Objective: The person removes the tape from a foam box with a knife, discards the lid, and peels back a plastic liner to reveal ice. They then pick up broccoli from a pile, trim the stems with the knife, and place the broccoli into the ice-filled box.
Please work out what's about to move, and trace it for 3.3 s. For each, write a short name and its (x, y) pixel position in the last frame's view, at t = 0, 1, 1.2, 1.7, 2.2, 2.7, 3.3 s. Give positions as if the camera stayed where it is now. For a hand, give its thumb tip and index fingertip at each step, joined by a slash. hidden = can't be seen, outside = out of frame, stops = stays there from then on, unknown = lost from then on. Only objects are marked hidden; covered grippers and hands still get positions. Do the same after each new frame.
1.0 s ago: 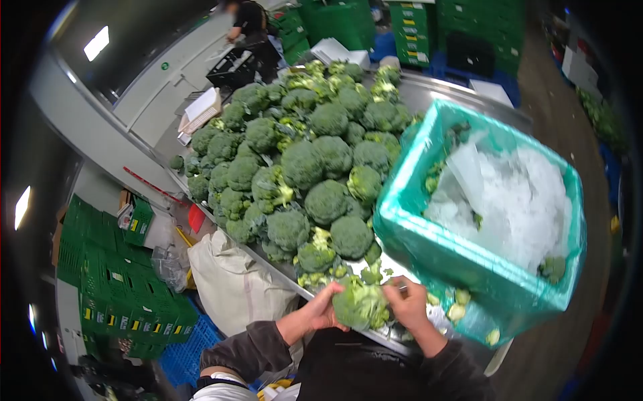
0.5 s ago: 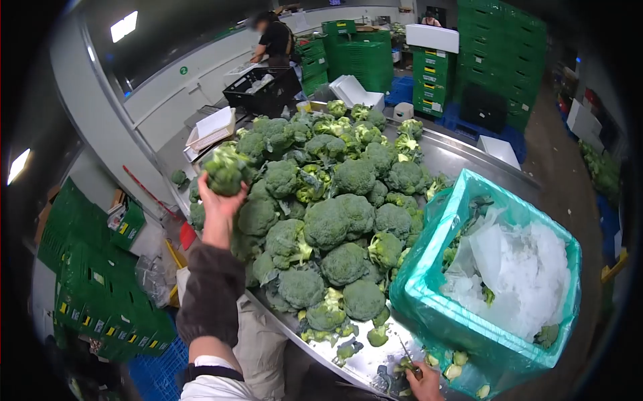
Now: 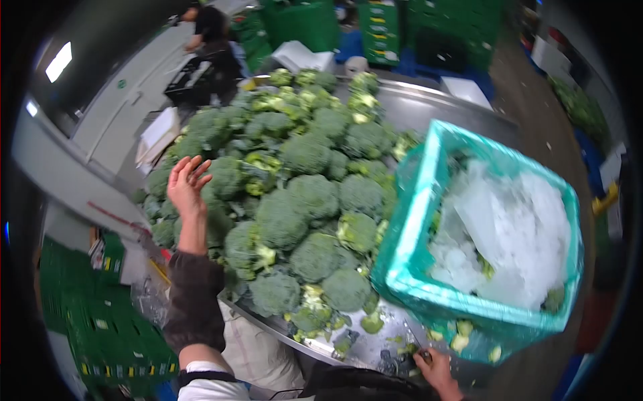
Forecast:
wooden-handled knife: (419, 347) (566, 257) (573, 205) (579, 236) (574, 238) (571, 241) (568, 244)
translucent white liner sheet: (482, 221) (518, 230) (529, 242) (520, 224) (526, 229) (524, 228) (530, 239)
left hand: (186, 163)/(189, 157) (550, 216)/(550, 210) (563, 228)/(563, 218) (459, 209)/(446, 203) (514, 218)/(511, 214) (499, 179)/(491, 174) (523, 269)/(521, 260)
right hand: (415, 357)/(422, 352) (547, 273)/(571, 252) (556, 233)/(563, 226) (565, 255)/(568, 254) (562, 258)/(565, 253) (560, 260)/(564, 261) (560, 261)/(562, 264)

